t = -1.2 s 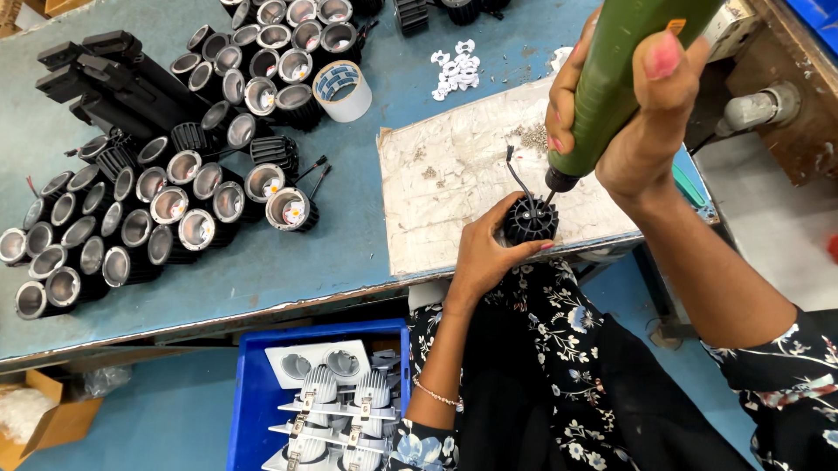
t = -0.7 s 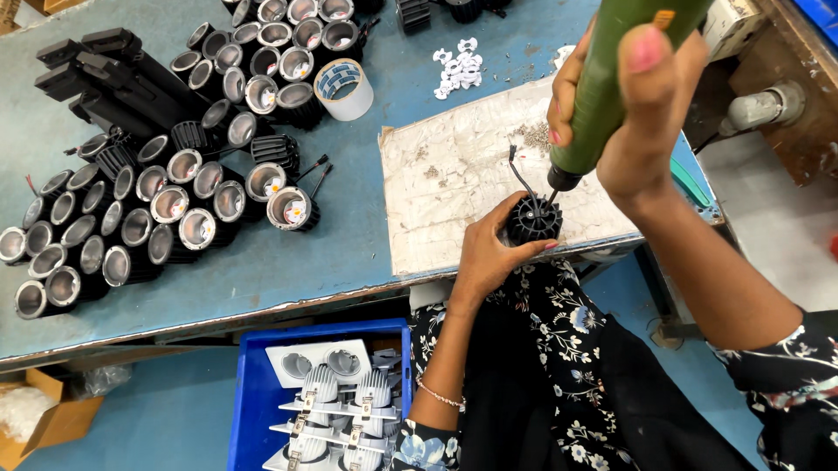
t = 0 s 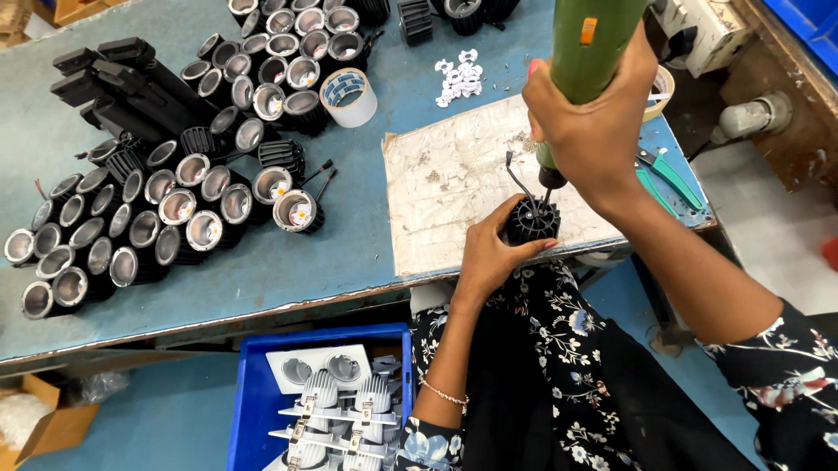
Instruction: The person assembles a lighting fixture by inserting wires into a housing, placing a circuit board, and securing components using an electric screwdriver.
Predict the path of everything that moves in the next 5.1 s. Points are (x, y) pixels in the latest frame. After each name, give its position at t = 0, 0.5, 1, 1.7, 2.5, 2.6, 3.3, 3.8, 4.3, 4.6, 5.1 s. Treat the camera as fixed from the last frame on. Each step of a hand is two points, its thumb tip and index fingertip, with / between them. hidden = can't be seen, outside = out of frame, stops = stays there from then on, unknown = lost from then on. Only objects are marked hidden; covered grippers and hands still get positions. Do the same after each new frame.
green electric screwdriver: (580, 68) (598, 59) (634, 51) (650, 53) (605, 59) (603, 60) (589, 69) (584, 75) (593, 67) (609, 63) (587, 77)
left hand: (553, 245)/(525, 199) (551, 242)/(521, 191) (546, 214)/(542, 206) (568, 237)/(488, 178) (568, 234)/(496, 180) (568, 234)/(497, 181) (565, 235)/(502, 184) (564, 235)/(506, 193) (547, 218)/(543, 203) (537, 211)/(532, 204) (532, 229)/(476, 182)
right hand: (533, 64)/(569, 33) (556, 39)/(604, 20) (593, 22)/(641, 1) (642, 3)/(625, 37) (589, 23)/(587, 55) (586, 24)/(586, 58) (555, 96)/(564, 76) (547, 96)/(556, 74) (558, 79)/(569, 57) (588, 42)/(588, 40) (548, 75)/(559, 65)

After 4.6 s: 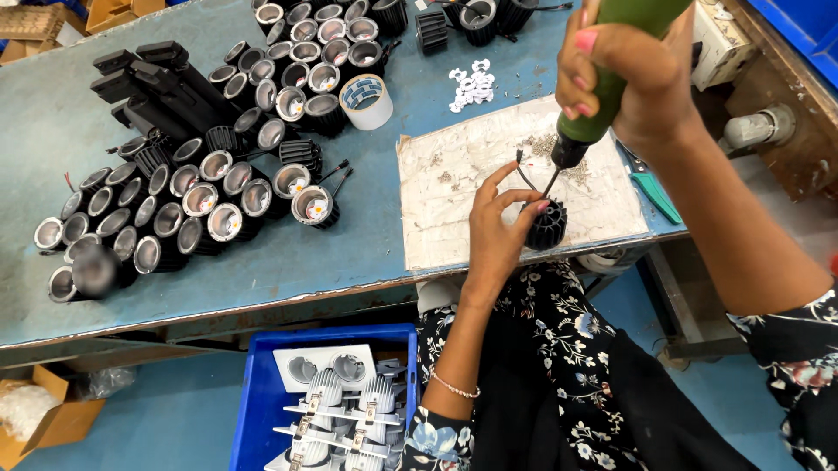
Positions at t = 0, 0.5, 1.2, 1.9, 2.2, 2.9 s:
green electric screwdriver: (609, 60) (588, 73) (586, 70) (571, 76) (571, 73) (571, 68)
left hand: (542, 207)/(537, 201) (536, 225)/(484, 180) (563, 238)/(528, 188) stops
right hand: (589, 41)/(589, 40) (553, 70)/(564, 62) (552, 70)/(569, 60) (529, 73)/(549, 91) (528, 69)/(548, 90) (534, 62)/(554, 85)

